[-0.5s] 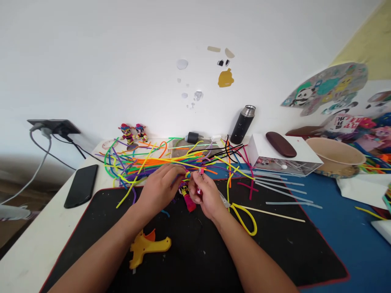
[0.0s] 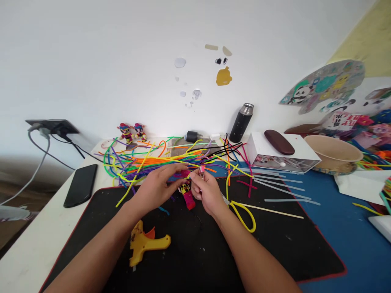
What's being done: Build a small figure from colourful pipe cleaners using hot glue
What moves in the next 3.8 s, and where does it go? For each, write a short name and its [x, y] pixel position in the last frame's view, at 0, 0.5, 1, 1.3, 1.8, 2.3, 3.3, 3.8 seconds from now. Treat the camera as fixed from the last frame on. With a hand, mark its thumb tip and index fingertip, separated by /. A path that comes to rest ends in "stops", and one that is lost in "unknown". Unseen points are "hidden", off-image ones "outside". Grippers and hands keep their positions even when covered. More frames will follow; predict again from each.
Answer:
left hand: [186, 178]/[189, 170] [168, 178]/[172, 166] [181, 172]/[182, 177] [182, 176]/[181, 181] [179, 172]/[177, 177] [181, 173]/[178, 179] [184, 178]/[184, 170] [182, 170]/[178, 172]
right hand: [190, 172]/[193, 177] [195, 169]/[198, 175] [187, 175]/[192, 180] [184, 177]/[189, 182] [190, 172]/[193, 178] [189, 173]/[190, 176] [187, 175]/[186, 177] [190, 172]/[188, 175]

